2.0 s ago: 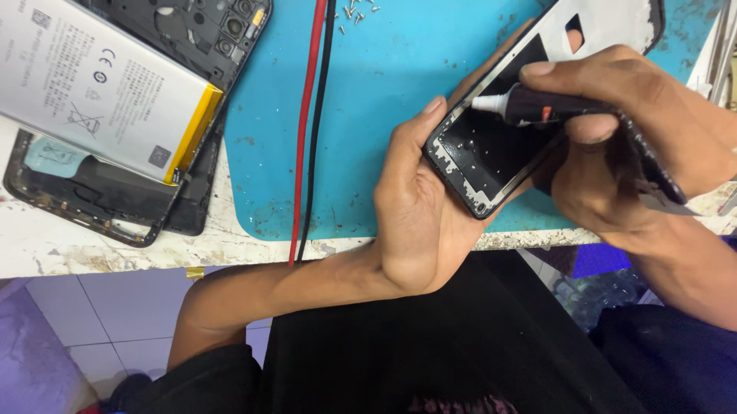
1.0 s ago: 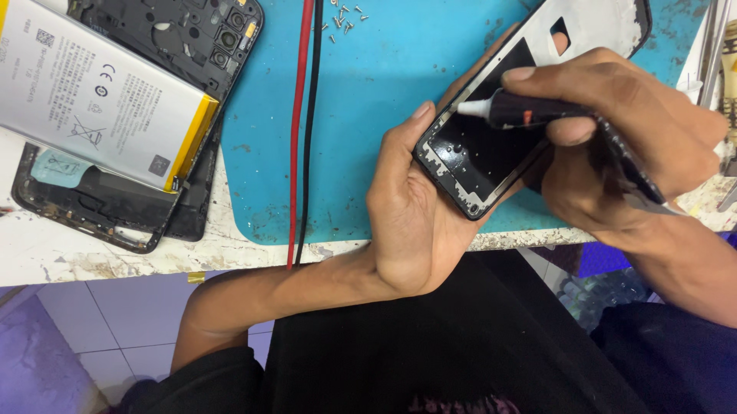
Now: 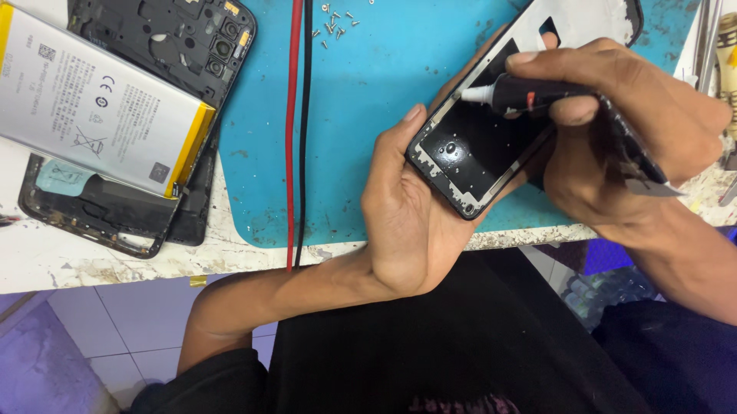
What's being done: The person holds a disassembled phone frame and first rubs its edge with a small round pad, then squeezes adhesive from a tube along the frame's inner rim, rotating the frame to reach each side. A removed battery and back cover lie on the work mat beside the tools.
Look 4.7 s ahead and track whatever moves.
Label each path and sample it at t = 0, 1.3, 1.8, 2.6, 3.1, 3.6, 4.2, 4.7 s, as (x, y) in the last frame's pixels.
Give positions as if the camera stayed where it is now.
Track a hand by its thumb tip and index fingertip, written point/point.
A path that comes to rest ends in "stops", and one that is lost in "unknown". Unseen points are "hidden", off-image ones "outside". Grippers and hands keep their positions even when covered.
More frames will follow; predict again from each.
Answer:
black adhesive tube with white nozzle: (580, 97) (587, 90) (583, 91) (563, 115) (586, 93) (580, 92) stops
left hand: (412, 113)/(489, 103) (405, 117)/(486, 102) (403, 119)/(489, 89) (403, 115)/(488, 86) (403, 122)/(485, 79) stops
right hand: (570, 77)/(537, 70) (563, 75)/(539, 65) (566, 67)/(535, 64) (537, 91)/(524, 76) (572, 66)/(538, 51) stops

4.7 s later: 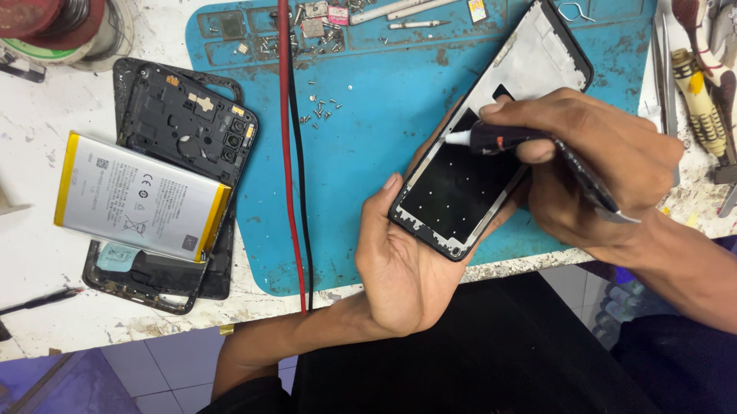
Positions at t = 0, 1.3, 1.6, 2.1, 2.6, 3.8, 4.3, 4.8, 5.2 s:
black and silver phone frame: (491, 133) (489, 135) (488, 136) (485, 136) (485, 136) (478, 139) (478, 137) (491, 170) (495, 172)
black adhesive tube with white nozzle: (545, 140) (541, 143) (538, 142) (540, 133) (542, 131) (531, 129) (614, 101) (590, 130) (553, 164)
left hand: (391, 174)/(467, 130) (387, 179)/(469, 137) (384, 180)/(463, 141) (381, 181)/(466, 141) (380, 182)/(466, 141) (375, 179)/(456, 136) (380, 165)/(469, 123) (410, 197)/(486, 153) (405, 203)/(484, 165)
right hand: (538, 117)/(508, 110) (527, 115)/(509, 106) (522, 122)/(505, 111) (534, 117)/(502, 103) (516, 120)/(499, 106) (503, 118)/(494, 105) (592, 93)/(560, 63) (564, 125)/(529, 114) (538, 158)/(518, 134)

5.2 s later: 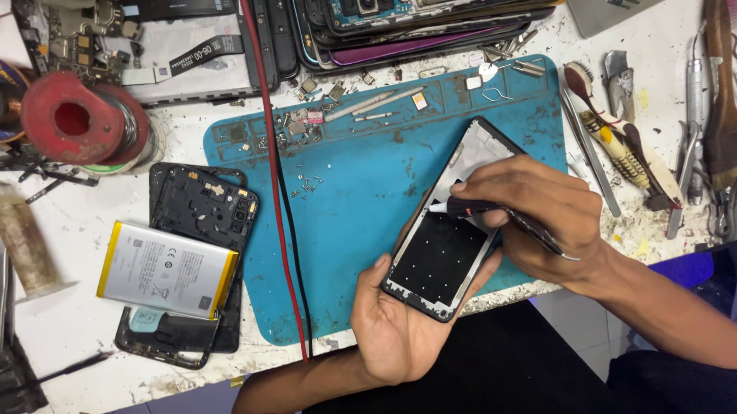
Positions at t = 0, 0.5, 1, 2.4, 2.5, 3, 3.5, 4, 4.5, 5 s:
black adhesive tube with white nozzle: (503, 210) (498, 222) (499, 213) (502, 205) (502, 205) (506, 201) (506, 197) (505, 199) (507, 194) (506, 200)
right hand: (492, 206)/(470, 189) (472, 220)/(462, 202) (480, 207)/(467, 192) (476, 200)/(469, 184) (476, 199)/(469, 181) (478, 196)/(475, 181) (483, 192)/(478, 179) (482, 191)/(476, 177) (489, 187)/(482, 177) (479, 190)/(476, 176)

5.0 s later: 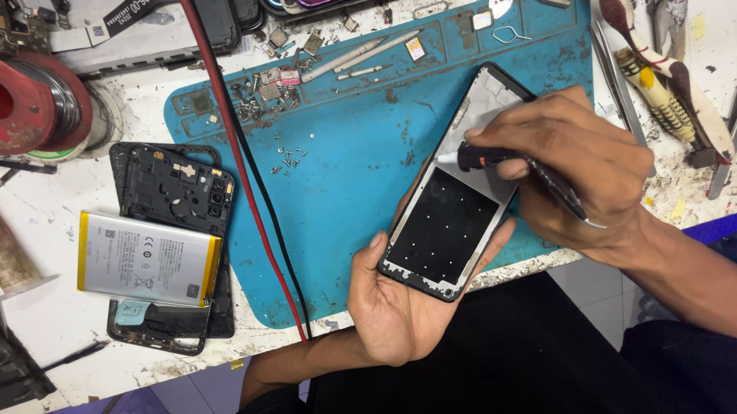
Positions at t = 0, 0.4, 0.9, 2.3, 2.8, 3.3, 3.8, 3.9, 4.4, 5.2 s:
black and silver phone frame: (463, 183) (462, 184) (460, 183) (474, 189) (467, 208) (480, 220) (468, 243) stops
black adhesive tube with white nozzle: (521, 159) (527, 150) (534, 144) (571, 112) (579, 133) (554, 137) (578, 149) (555, 170) (531, 181) (526, 196)
left hand: (381, 231)/(444, 177) (381, 234)/(443, 178) (378, 238)/(442, 194) (387, 265)/(437, 189) (377, 237)/(448, 193) (419, 223)/(487, 179) (413, 214)/(502, 194) (413, 215)/(504, 199) (419, 217)/(503, 202) (418, 217)/(489, 197)
right hand: (490, 148)/(485, 131) (499, 140)/(493, 127) (503, 133)/(498, 120) (535, 138)/(530, 122) (558, 159)/(516, 145) (583, 155)/(520, 146) (536, 162)/(470, 152) (494, 193)/(451, 168) (503, 204)/(476, 171) (504, 222)/(472, 186)

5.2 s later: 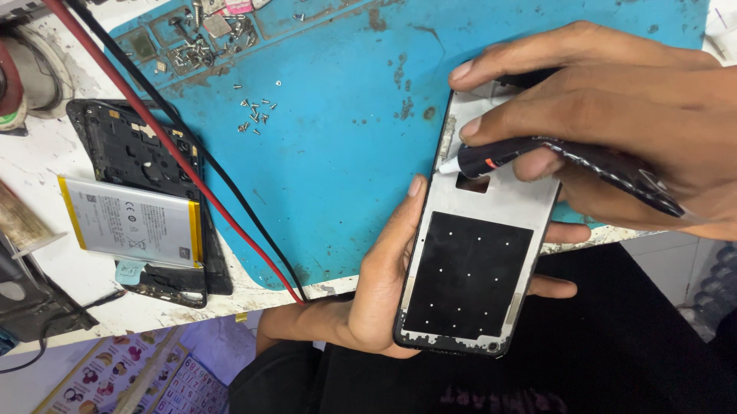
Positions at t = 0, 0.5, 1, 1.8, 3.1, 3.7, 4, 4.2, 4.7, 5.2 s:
black adhesive tube with white nozzle: (558, 148) (557, 150) (561, 142) (557, 145) (564, 122) (570, 107) (568, 116) (567, 111) (574, 94) (573, 98)
left hand: (414, 174)/(514, 146) (415, 172)/(520, 144) (417, 173)/(528, 148) (416, 173)/(524, 151) (416, 175)/(534, 161) (417, 174)/(535, 158) stops
right hand: (527, 180)/(486, 136) (526, 182)/(485, 138) (524, 174)/(490, 136) (515, 181)/(486, 121) (523, 174)/(490, 105) (534, 148)/(497, 95) (533, 131)/(494, 92) (549, 104)/(500, 84) (572, 83)/(502, 70) (575, 89)/(505, 76)

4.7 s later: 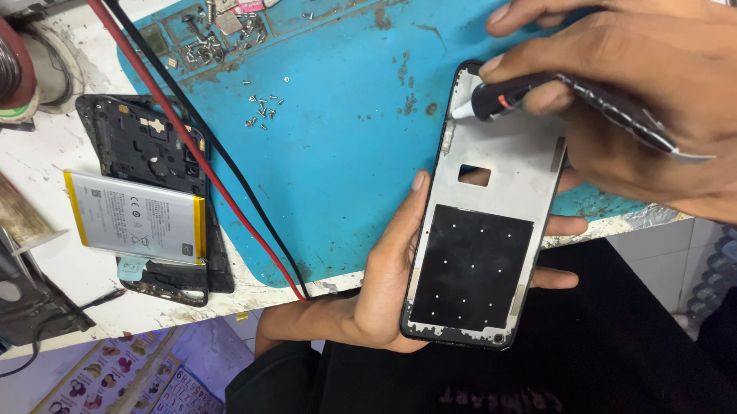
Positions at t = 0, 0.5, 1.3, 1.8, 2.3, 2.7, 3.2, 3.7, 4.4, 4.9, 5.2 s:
black adhesive tube with white nozzle: (572, 86) (572, 91) (571, 88) (575, 88) (582, 65) (575, 85) (586, 64) (583, 50) (583, 51) (587, 28) (580, 35)
right hand: (569, 77)/(503, 63) (572, 83)/(505, 69) (555, 79)/(503, 68) (555, 70)/(500, 68) (574, 49)/(514, 55) (568, 64)/(513, 65) (581, 51)/(527, 54) (554, 58)/(521, 53) (555, 47)/(524, 49) (568, 21)/(529, 27) (571, 41)/(529, 40)

